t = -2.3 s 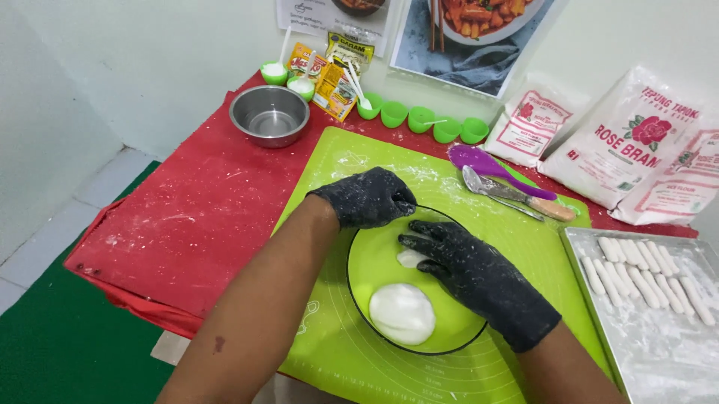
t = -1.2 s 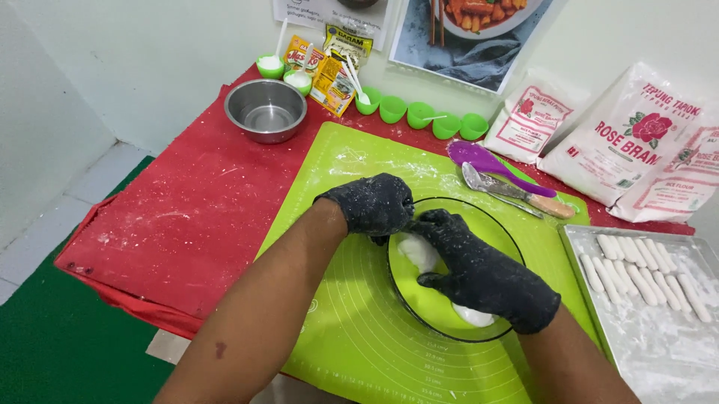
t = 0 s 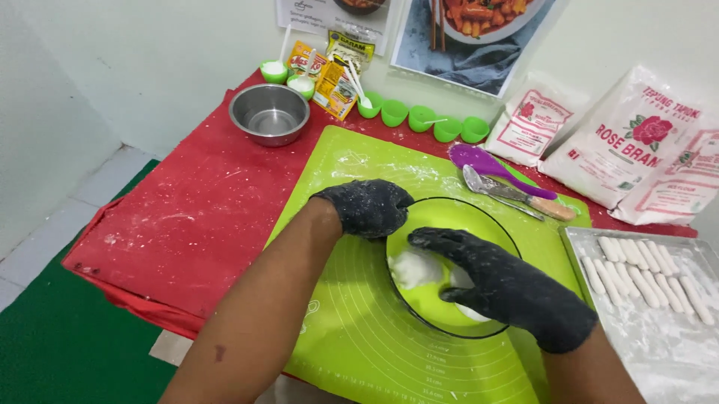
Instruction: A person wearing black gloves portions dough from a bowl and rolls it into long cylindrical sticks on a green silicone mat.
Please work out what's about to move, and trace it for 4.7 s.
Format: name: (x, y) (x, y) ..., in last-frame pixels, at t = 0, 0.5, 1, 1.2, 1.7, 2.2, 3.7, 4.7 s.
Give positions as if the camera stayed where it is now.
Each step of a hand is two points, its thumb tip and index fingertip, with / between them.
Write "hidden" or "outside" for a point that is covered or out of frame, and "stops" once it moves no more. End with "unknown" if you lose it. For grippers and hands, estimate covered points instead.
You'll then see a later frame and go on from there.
green bowl with black rim: (455, 267) (453, 246) (457, 247) (456, 250) (455, 249) (447, 247) (451, 275) (448, 279)
small white dough piece: (416, 268) (416, 256) (409, 246) (411, 244) (415, 250) (409, 256) (402, 278) (408, 244)
left hand: (400, 213)/(411, 206) (400, 220)/(398, 214) (407, 215)/(402, 209) (407, 204)/(405, 206) (406, 221)/(399, 220) (381, 218)/(379, 225) (414, 206)/(418, 210) (418, 209)/(417, 211)
right hand: (435, 290)/(418, 239) (423, 278)/(418, 220) (393, 256)/(398, 221) (415, 245)/(414, 213) (429, 258)/(413, 209) (440, 269)/(437, 245) (395, 293)/(388, 260) (401, 253)/(403, 232)

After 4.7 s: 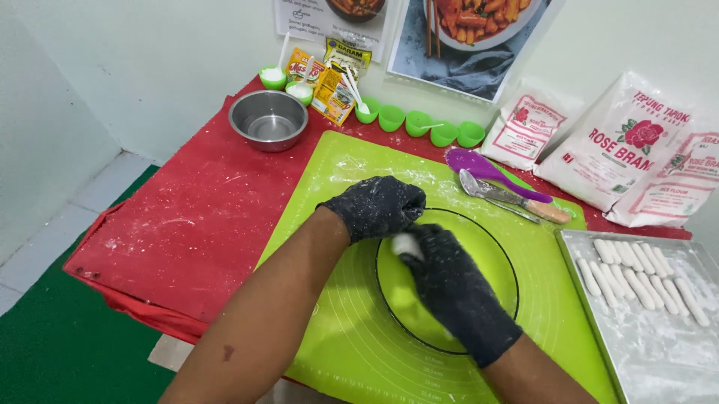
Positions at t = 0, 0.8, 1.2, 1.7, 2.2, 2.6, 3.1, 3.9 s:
green bowl with black rim: (446, 281) (456, 272) (460, 272) (462, 273) (460, 274) (463, 274) stops
small white dough piece: (407, 246) (423, 248) (415, 269) (430, 244) (428, 243) (425, 251) (431, 247) (419, 262)
right hand: (400, 255)/(402, 235) (422, 274)/(416, 218) (413, 281)/(397, 245) (427, 230)/(444, 203) (423, 254)/(428, 218) (411, 265)/(415, 229) (432, 238)/(432, 210) (401, 271)/(403, 237)

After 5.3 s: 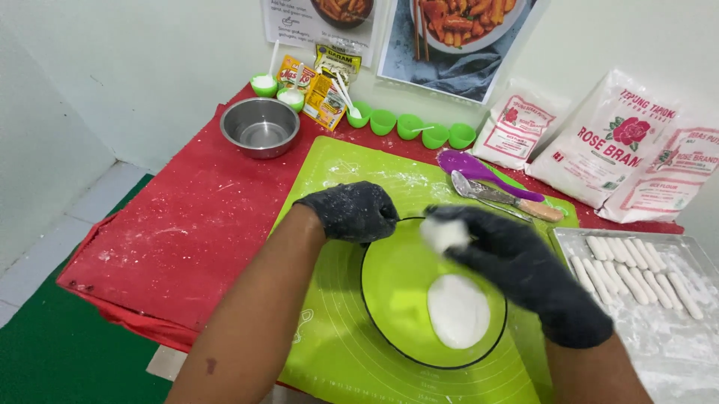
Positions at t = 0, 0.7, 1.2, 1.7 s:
green bowl with black rim: (433, 292) (408, 298) stops
small white dough piece: (445, 235) (420, 180) (405, 177) (398, 176)
left hand: (397, 231)/(393, 231) (375, 229)/(376, 224) (377, 219)/(378, 219) (366, 226)/(374, 224)
right hand: (444, 249)/(438, 215) (412, 192)/(406, 156) (404, 189)/(398, 156) (407, 178)/(395, 160)

